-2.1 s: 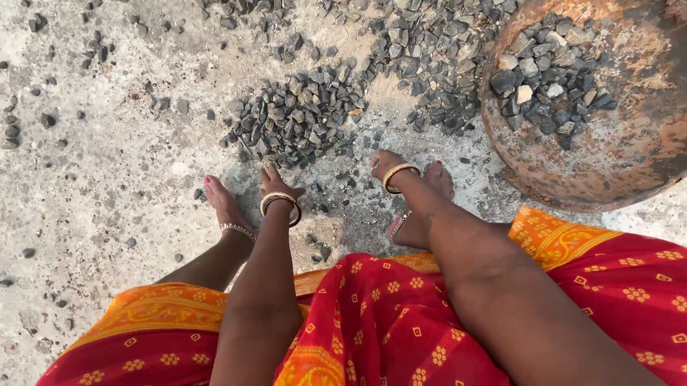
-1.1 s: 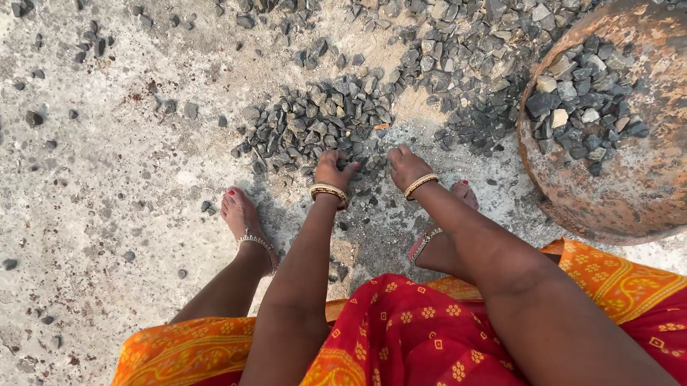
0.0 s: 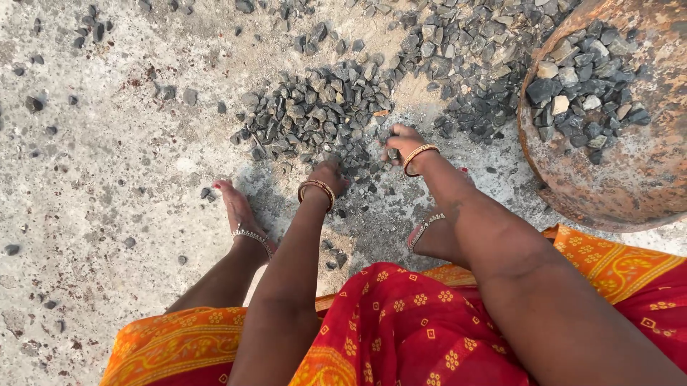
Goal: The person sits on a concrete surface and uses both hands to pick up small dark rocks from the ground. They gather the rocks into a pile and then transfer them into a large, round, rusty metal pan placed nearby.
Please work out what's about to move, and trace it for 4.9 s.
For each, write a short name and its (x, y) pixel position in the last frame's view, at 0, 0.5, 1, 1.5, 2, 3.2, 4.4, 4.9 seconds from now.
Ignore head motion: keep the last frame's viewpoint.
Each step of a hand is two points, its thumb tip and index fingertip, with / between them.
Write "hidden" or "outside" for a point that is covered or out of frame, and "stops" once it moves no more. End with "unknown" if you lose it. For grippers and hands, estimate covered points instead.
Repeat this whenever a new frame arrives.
handful of small dark rocks: (391, 152) (389, 162) (400, 159) (381, 166) (436, 143) hidden hidden hidden
handful of small dark rocks: hidden hidden hidden hidden hidden hidden (318, 144) (331, 152)
left hand: (346, 182)/(336, 164) (324, 149)/(327, 140) (338, 177)/(334, 162) (356, 155)/(358, 148) (434, 126)/(437, 124) (342, 167)/(332, 132) (311, 142)/(311, 132) (335, 170)/(339, 147)
right hand: (386, 145)/(385, 141) (389, 170)/(392, 154) (393, 152)/(396, 150) (378, 150)/(377, 155) (444, 123)/(441, 127) (371, 177)/(360, 143) (384, 161)/(386, 158) (362, 154)/(347, 141)

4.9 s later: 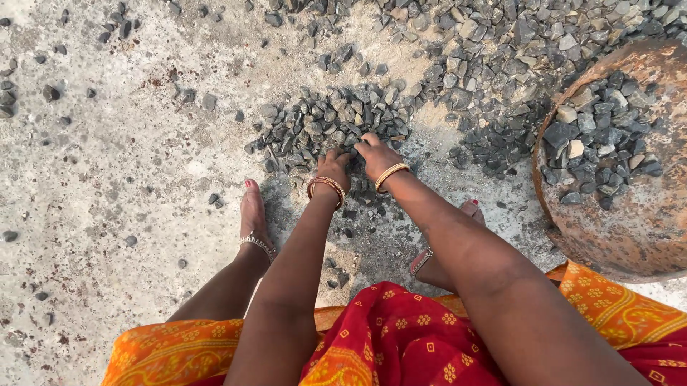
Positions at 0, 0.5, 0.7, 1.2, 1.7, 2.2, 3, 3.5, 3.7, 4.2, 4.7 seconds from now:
handful of small dark rocks: (341, 157) (333, 166) (312, 158) (315, 163) (322, 160) (364, 171) (466, 152) hidden hidden hidden hidden
handful of small dark rocks: hidden (393, 175) (400, 167) (366, 170) (391, 170) (417, 159) (526, 141) (575, 142) hidden hidden hidden
left hand: (343, 174)/(350, 152) (343, 168)/(339, 164) (311, 145)/(308, 142) (320, 173)/(310, 154) (321, 148)/(316, 138) (376, 196)/(375, 185) (483, 146)/(479, 135) (508, 129)/(506, 110) (395, 134)/(383, 119) (374, 178)/(365, 140) (381, 166)/(386, 155)
right hand: (372, 161)/(358, 147) (393, 186)/(395, 172) (403, 158)/(399, 151) (376, 182)/(361, 162) (384, 179)/(388, 170) (420, 149)/(410, 145) (515, 135)/(518, 127) (583, 135)/(581, 128) (469, 144)/(473, 132) (413, 197)/(419, 159) (411, 182)/(406, 167)

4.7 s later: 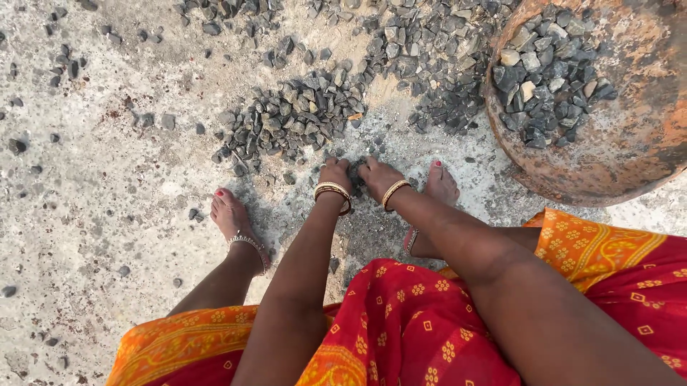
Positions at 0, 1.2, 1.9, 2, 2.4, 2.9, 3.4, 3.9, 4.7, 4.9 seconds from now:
large round rusty metal pan: (599, 91) (599, 91) (599, 91) (599, 91) (599, 91) (599, 91) (599, 91) (599, 91) (578, 49) (578, 55)
handful of small dark rocks: (356, 175) (352, 162) (459, 77) (492, 63) (566, 1) hidden hidden hidden hidden hidden
left hand: (345, 178)/(348, 165) (348, 169)/(346, 165) (455, 69)/(456, 57) (497, 46)/(503, 33) (581, 34)/(576, 17) (499, 56)/(493, 36) (489, 58)/(479, 65) (409, 64)/(406, 59) (428, 131)/(422, 123) (423, 112)/(420, 107)
right hand: (373, 188)/(366, 174) (360, 173)/(358, 158) (466, 62)/(458, 57) (513, 41)/(504, 36) outside (493, 14)/(489, 10) (489, 55)/(480, 49) (564, 73)/(555, 69) (674, 126)/(664, 142) (649, 142)/(636, 153)

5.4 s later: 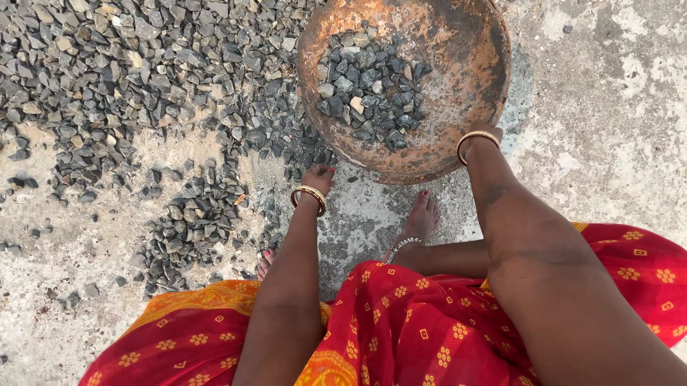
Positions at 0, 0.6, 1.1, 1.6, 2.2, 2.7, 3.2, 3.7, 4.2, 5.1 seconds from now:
large round rusty metal pan: (404, 81) (410, 95) (403, 107) (391, 112) (406, 113) (410, 114) (415, 114) (460, 177) outside (433, 82)
left hand: (333, 170)/(330, 168) (293, 152)/(300, 152) (258, 129)/(283, 121) (255, 118)/(289, 114) (255, 117)/(290, 108) (192, 126)/(242, 94) (179, 116)/(224, 90) (283, 158)/(321, 147) outside (263, 82)/(304, 76)
right hand: (486, 123)/(489, 131) (486, 136)/(496, 141) (489, 133)/(495, 133) (489, 127)/(477, 123) (510, 101)/(497, 87) (560, 72)/(548, 69) (595, 52)/(572, 47) (584, 147)/(571, 142) outside (544, 75)/(540, 70)

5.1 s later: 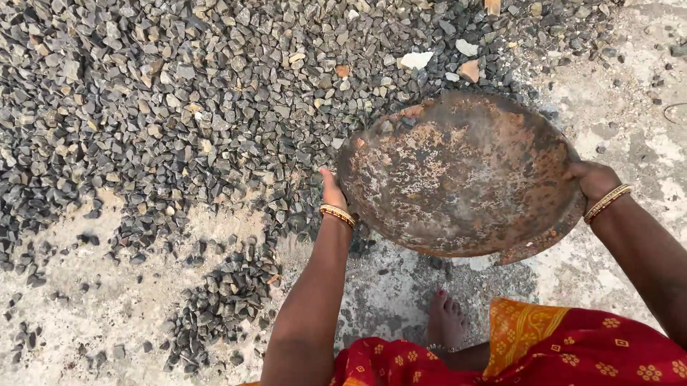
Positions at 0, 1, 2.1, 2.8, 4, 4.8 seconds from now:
large round rusty metal pan: (462, 175) (478, 190) (442, 198) stops
handful of small dark rocks: hidden hidden hidden (308, 265) (330, 266) (300, 269)
left hand: (319, 167)/(352, 163) (294, 246)/(298, 246) (325, 267)/(319, 247) (314, 272)/(309, 260) (331, 277)/(336, 260) (312, 267)/(308, 266)
right hand: (563, 177)/(559, 173) (551, 193)/(557, 179) (357, 268)/(354, 256) (360, 260)/(360, 259) (361, 271)/(357, 261) (342, 256)/(346, 260)

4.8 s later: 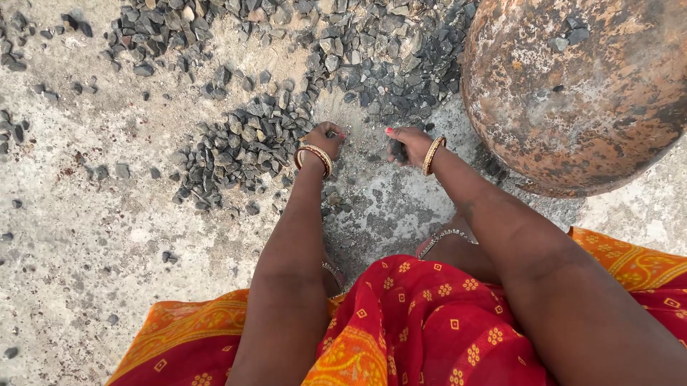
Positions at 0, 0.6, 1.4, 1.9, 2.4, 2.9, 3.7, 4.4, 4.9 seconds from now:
handful of small dark rocks: (397, 149) (387, 164) (421, 136) (421, 148) (408, 132) (423, 140) (402, 142) (419, 135) (422, 130)
handful of small dark rocks: (332, 134) (347, 154) (343, 153) (359, 143) (367, 132) (368, 143) (369, 125) (358, 142) (391, 144)
left hand: (346, 136)/(341, 133) (345, 160)/(349, 157) (351, 147)/(349, 141) (366, 138)/(364, 132) (375, 140)/(371, 124) (369, 153)/(373, 140) (366, 132)/(371, 118) (354, 120)/(363, 119) (387, 150)/(388, 144)
right hand: (389, 131)/(390, 137) (389, 172)/(385, 163) (413, 143)/(421, 127) (413, 138)/(411, 129) (404, 144)/(413, 121) (420, 127)/(413, 126) (402, 155)/(398, 134) (411, 125)/(406, 119) (417, 137)/(423, 121)

